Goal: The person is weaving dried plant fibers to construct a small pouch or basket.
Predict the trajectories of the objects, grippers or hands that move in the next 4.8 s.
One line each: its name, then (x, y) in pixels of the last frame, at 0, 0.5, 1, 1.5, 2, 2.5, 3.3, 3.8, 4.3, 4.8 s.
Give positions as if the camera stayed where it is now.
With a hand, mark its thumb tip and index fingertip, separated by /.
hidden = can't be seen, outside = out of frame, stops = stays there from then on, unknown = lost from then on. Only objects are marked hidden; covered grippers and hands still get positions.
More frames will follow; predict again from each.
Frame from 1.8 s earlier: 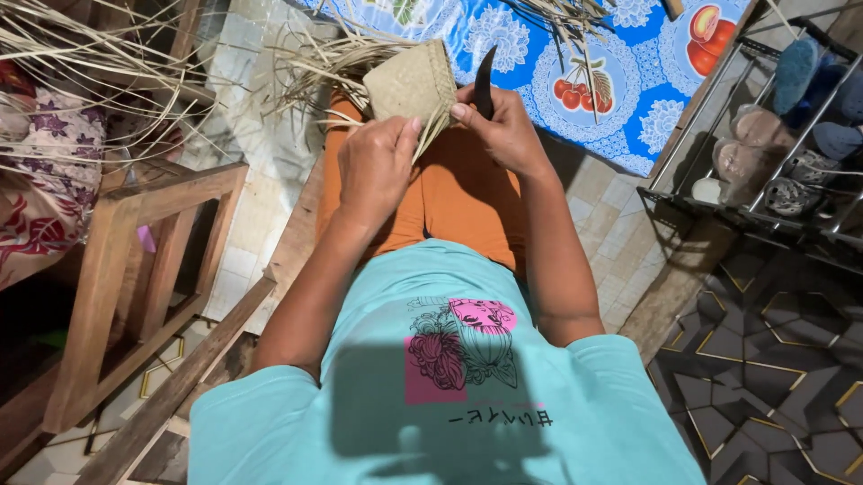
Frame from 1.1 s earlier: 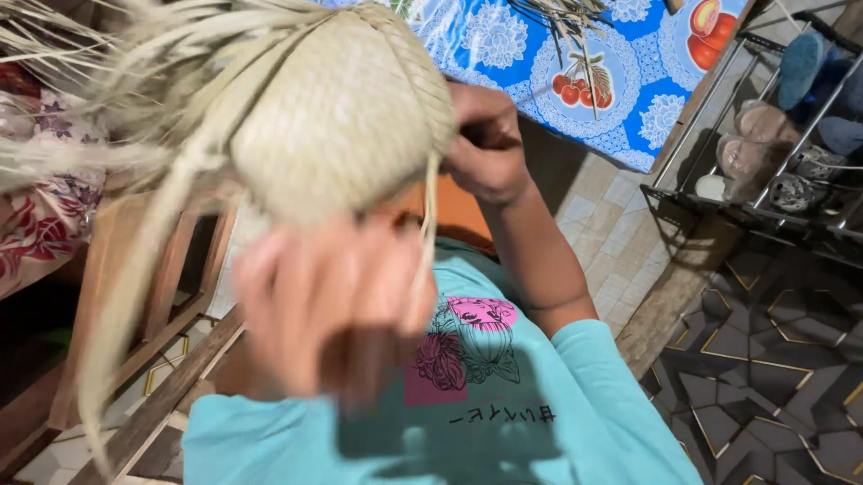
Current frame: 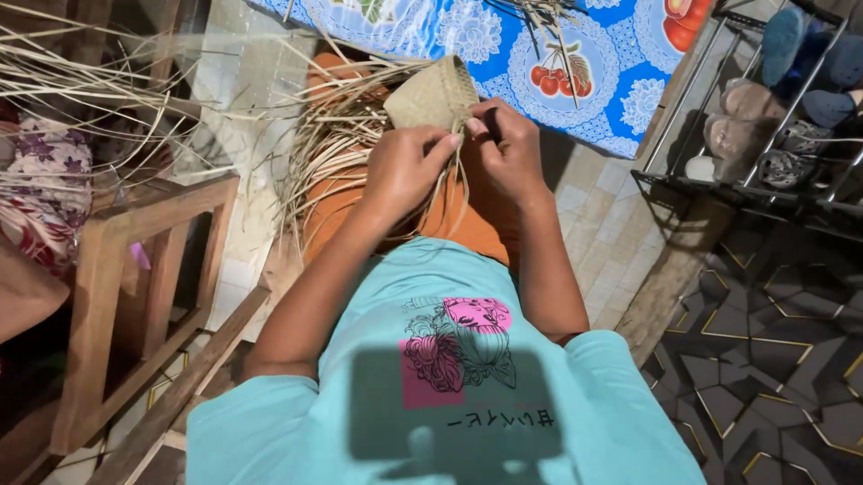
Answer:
dark curved knife: (491, 125) (480, 123) (480, 121) (483, 121) (479, 118) (456, 129) (452, 129) (447, 132) (445, 135) (498, 154)
left hand: (457, 141)/(454, 142) (435, 148)/(437, 148) (444, 134)/(438, 158) (446, 117)/(461, 133) (438, 126)/(453, 137) (442, 127)/(448, 137) (440, 127)/(449, 136) (436, 132)/(445, 136) (437, 129)/(440, 136) (430, 133)/(435, 139)
right hand: (468, 120)/(465, 120) (463, 120)/(464, 124) (466, 120)/(468, 124) (479, 128)/(470, 125) (469, 121)/(473, 118) (457, 145)/(461, 144) (456, 147)/(455, 138) (452, 153)/(454, 154) (449, 159)/(448, 154) (475, 164)/(480, 160)

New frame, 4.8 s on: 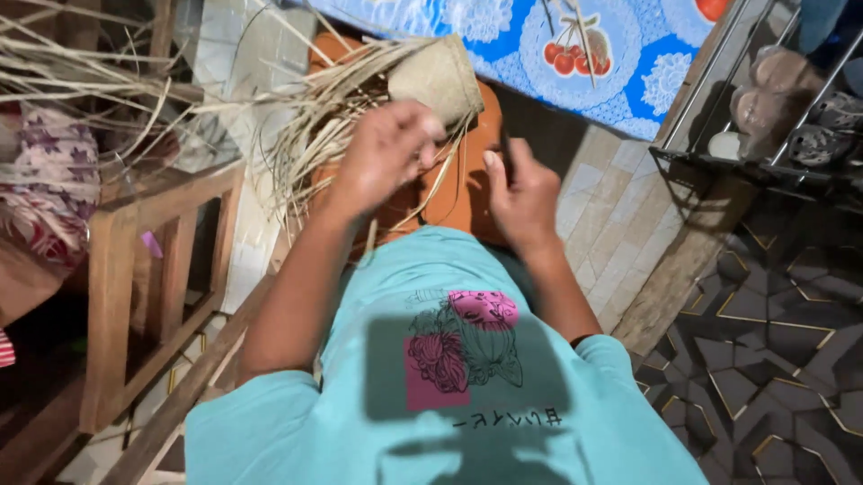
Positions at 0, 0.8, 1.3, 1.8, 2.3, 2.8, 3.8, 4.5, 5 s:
small woven straw basket: (437, 81) (436, 95) (436, 95) (436, 95) (438, 91) (438, 94) (439, 97) stops
dark curved knife: (506, 148) (581, 122) outside outside (509, 105) (504, 105) (503, 116) (497, 110) (503, 115)
left hand: (433, 129)/(439, 134) (368, 128)/(386, 122) outside (384, 128)/(383, 118) (445, 146)/(439, 140) (450, 150)/(440, 152) (447, 154)/(445, 153) (448, 157)/(450, 152) (456, 154)/(461, 152)
right hand: (481, 159)/(487, 154) (549, 103)/(551, 115) outside outside (483, 116)/(479, 98) (478, 113)/(478, 115) (477, 121)/(478, 126) stops

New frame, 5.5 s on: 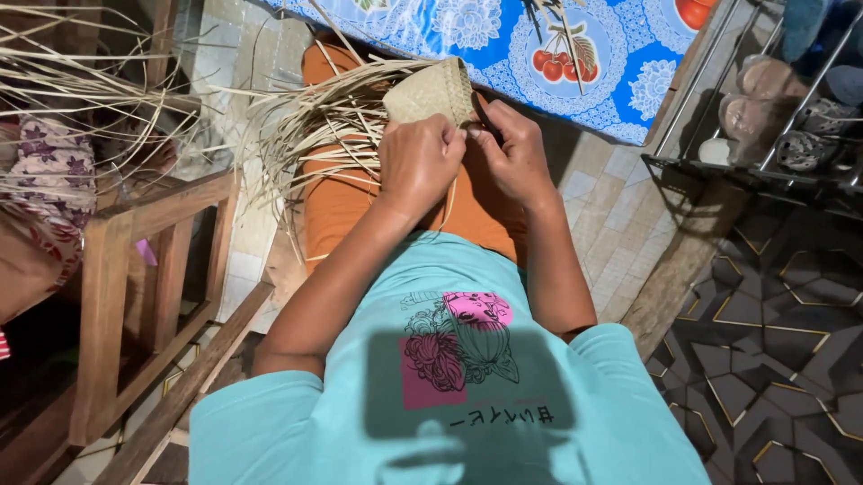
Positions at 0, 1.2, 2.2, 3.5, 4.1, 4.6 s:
small woven straw basket: (430, 93) (430, 91) (428, 90) (415, 92) stops
dark curved knife: (487, 120) (463, 134) (462, 132) (444, 134) (439, 126) (437, 134)
left hand: (459, 133)/(446, 148) (448, 131)/(455, 138) (448, 132)/(455, 138) (432, 132)/(435, 135) stops
right hand: (471, 130)/(472, 130) (465, 155)/(463, 139) (463, 154)/(459, 137) (450, 160)/(445, 144) (446, 148)/(447, 145) (443, 153)/(444, 149)

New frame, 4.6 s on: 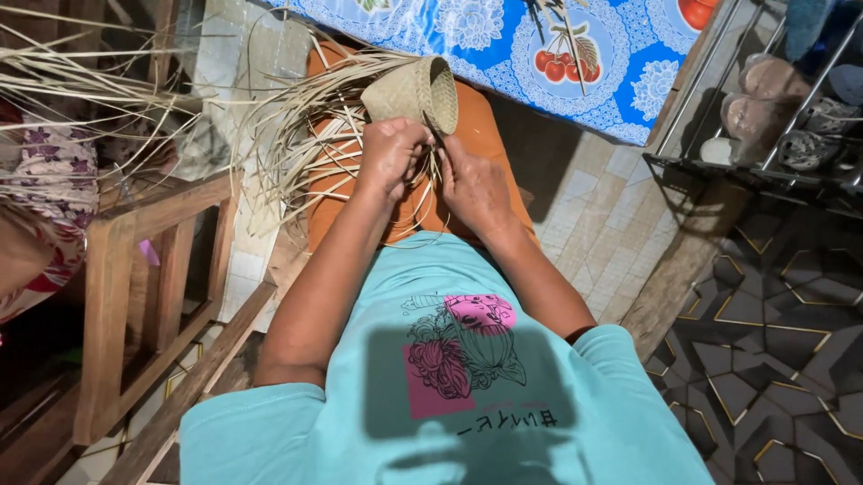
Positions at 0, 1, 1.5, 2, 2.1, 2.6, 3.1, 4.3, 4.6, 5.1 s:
small woven straw basket: (410, 94) (422, 97) (422, 97) (422, 97) (422, 97) (422, 97) (423, 96) (429, 77) stops
dark curved knife: (437, 136) (503, 193) (549, 170) outside outside (544, 85) (494, 110) (469, 116) stops
left hand: (427, 135)/(430, 138) (457, 185)/(457, 185) (386, 152)/(390, 151) unknown
right hand: (442, 155)/(444, 151) (464, 188)/(460, 173) (524, 149)/(524, 156) outside outside (508, 96)/(510, 83) (464, 113)/(461, 107) (473, 137)/(469, 123) (468, 137)/(464, 119) (468, 139)/(461, 120)

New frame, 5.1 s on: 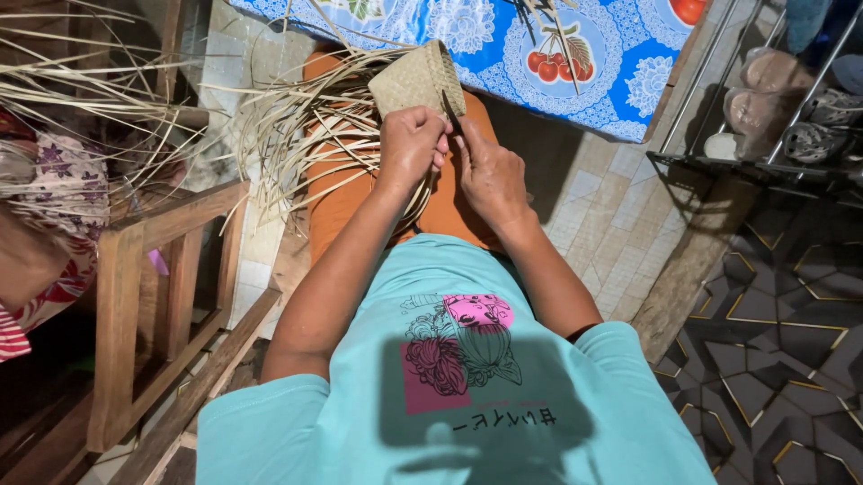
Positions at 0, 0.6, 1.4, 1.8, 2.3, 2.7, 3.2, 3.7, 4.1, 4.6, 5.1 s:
small woven straw basket: (417, 81) (413, 83) (430, 81) (412, 97) (412, 97) (412, 97) (412, 97) (403, 104) (322, 156) (433, 121) (424, 102)
dark curved knife: (453, 119) (445, 117) (472, 133) (487, 195) (597, 18) outside (496, 87) (475, 106) (425, 125) (508, 103) (489, 119)
left hand: (439, 123)/(450, 129) (437, 124)/(448, 128) (425, 100)/(431, 109) (447, 182)/(452, 189) outside (315, 90)/(313, 85) (395, 159)/(394, 159) (415, 146)/(402, 146) (401, 216)/(377, 219) (428, 164)/(409, 160) (444, 135)/(432, 141)
right hand: (460, 142)/(453, 123) (455, 142)/(449, 128) (464, 152)/(463, 137) (453, 183)/(449, 173) (569, 28)/(557, 34) outside (469, 110)/(465, 82) (432, 131)/(433, 119) (387, 164)/(383, 153) (468, 122)/(471, 114) (464, 123)/(459, 114)

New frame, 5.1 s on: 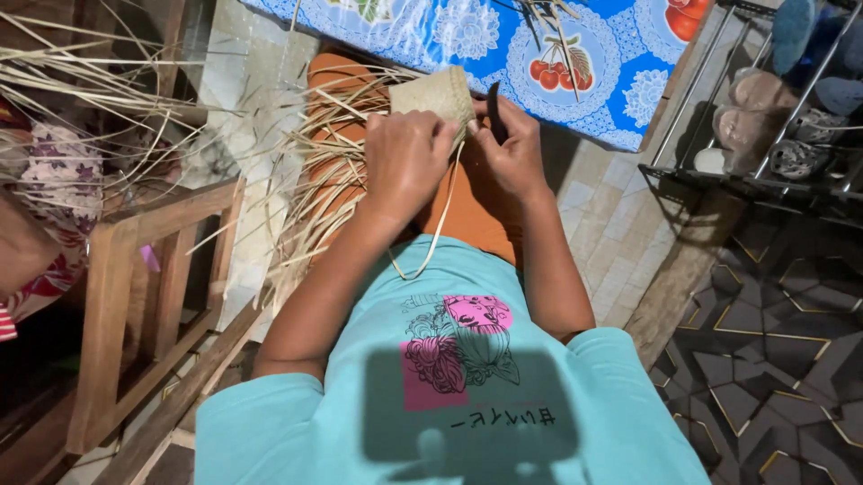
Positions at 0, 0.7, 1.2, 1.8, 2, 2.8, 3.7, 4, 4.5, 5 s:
small woven straw basket: (431, 98) (433, 98) (428, 95) (424, 98) (423, 98) (415, 103) (412, 103) (417, 102) stops
dark curved knife: (495, 116) (488, 121) (462, 128) (456, 133) (453, 133) (440, 137) (438, 135) (458, 152) (497, 185) (594, 73)
left hand: (451, 130)/(438, 136) (458, 131)/(462, 143) (445, 126)/(454, 137) (444, 132)/(453, 141) (442, 133)/(452, 141) (432, 133)/(436, 139) (427, 142)/(437, 147) (421, 114)/(428, 124) (453, 181)/(448, 190) (313, 63)/(313, 79)
right hand: (470, 120)/(466, 110) (486, 130)/(477, 123) (463, 147)/(464, 140) (462, 155)/(459, 142) (461, 154)/(457, 144) (451, 161)/(447, 154) (447, 156)/(448, 155) (444, 174)/(447, 171) (455, 178)/(450, 173) (551, 62)/(552, 82)

